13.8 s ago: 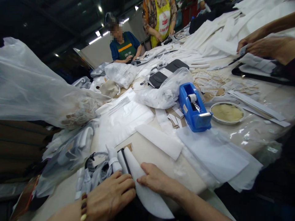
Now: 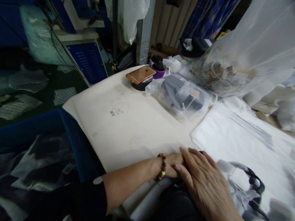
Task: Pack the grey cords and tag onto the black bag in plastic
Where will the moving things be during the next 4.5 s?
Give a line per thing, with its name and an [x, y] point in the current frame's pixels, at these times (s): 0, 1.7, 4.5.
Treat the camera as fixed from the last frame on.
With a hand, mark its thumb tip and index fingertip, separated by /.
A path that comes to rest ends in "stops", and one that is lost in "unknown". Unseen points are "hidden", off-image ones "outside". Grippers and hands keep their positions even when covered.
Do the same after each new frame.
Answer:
black handbag with grey cords: [187, 206] outside hidden
right hand: [178, 166]/[179, 150] [174, 159]/[177, 162] unknown

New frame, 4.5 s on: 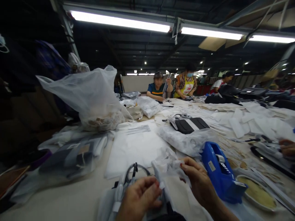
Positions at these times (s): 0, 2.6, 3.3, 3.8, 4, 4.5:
black handbag with grey cords: [154, 214] [154, 214] [154, 214] outside outside outside
small clear plastic pouch: [170, 172] [121, 198] [150, 181] [152, 203] [139, 203] [130, 196]
right hand: [182, 165]/[181, 168] [189, 144]/[189, 143] [164, 175]/[167, 172] [160, 190]/[163, 188] [148, 188]/[152, 183] [147, 188]/[138, 185]

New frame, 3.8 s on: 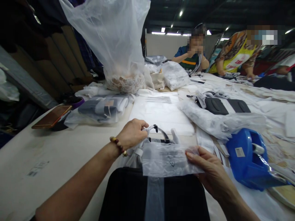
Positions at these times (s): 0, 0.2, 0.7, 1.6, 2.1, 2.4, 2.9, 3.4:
black handbag with grey cords: [155, 190] [155, 189] [155, 188] [153, 167] stops
small clear plastic pouch: [170, 160] [157, 155] [149, 149] stops
left hand: [147, 134]/[153, 132] [154, 138]/[161, 136] [170, 172]/[163, 159] unknown
right hand: [186, 153]/[185, 152] [171, 148]/[174, 145] [168, 147]/[159, 142] [275, 174]/[264, 163] outside [194, 134]/[195, 139] [167, 130]/[165, 132] [164, 126]/[168, 125]

